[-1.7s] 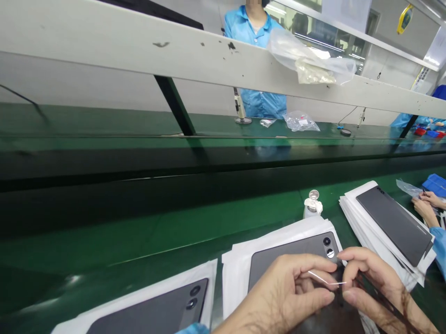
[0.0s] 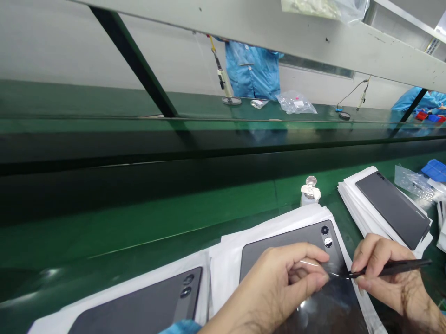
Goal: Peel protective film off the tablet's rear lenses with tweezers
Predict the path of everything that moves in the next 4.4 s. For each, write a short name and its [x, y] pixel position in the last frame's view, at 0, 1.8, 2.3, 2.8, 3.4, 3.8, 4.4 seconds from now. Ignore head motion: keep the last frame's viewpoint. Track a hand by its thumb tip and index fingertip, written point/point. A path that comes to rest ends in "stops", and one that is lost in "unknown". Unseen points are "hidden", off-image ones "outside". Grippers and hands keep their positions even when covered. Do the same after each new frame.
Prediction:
black tweezers: [390, 268] [355, 223] [357, 225] [375, 237] [397, 293] [404, 296] [405, 304]
clear plastic film strip: [324, 270] hidden hidden [324, 278] [331, 287] [332, 288] [334, 290]
right hand: [355, 282]/[368, 287] [336, 222]/[345, 230] [337, 223]/[345, 231] [357, 238]/[363, 240] [368, 303]/[376, 302] [365, 304]/[374, 306] [361, 307]/[372, 319]

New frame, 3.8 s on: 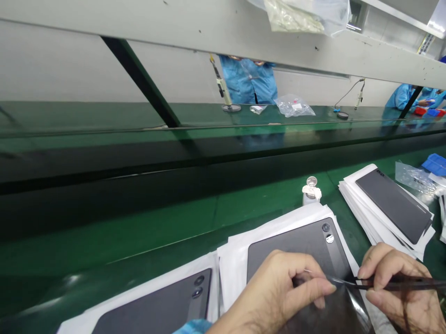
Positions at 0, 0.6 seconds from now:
right hand: [364, 293]/[373, 295] [360, 295]/[371, 306]

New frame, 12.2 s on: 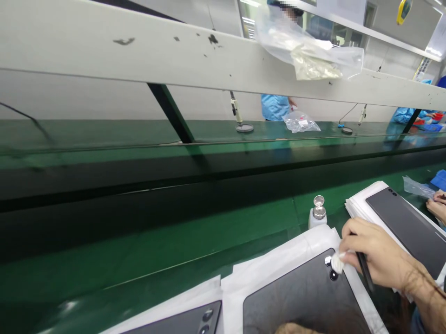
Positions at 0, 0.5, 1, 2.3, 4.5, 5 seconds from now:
black tweezers: [364, 268] [342, 209] [367, 237] hidden [372, 269] [391, 285]
small white wipe: [337, 263] [322, 207] [320, 212] stops
right hand: [337, 257]/[338, 267] [330, 206]/[330, 210] [343, 226]/[334, 219] unknown

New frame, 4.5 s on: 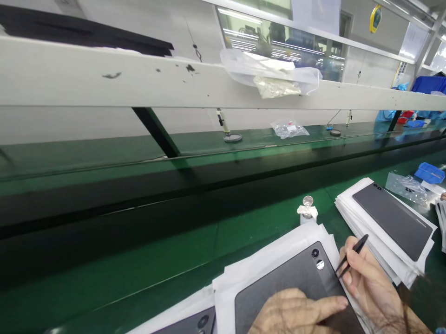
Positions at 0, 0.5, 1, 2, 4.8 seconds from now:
black tweezers: [352, 256] [366, 266] [380, 271] [378, 281] [345, 242]
right hand: [347, 253]/[347, 259] [360, 280]/[358, 274] [365, 287]/[368, 280] [351, 300]/[366, 304] [328, 243]/[337, 250]

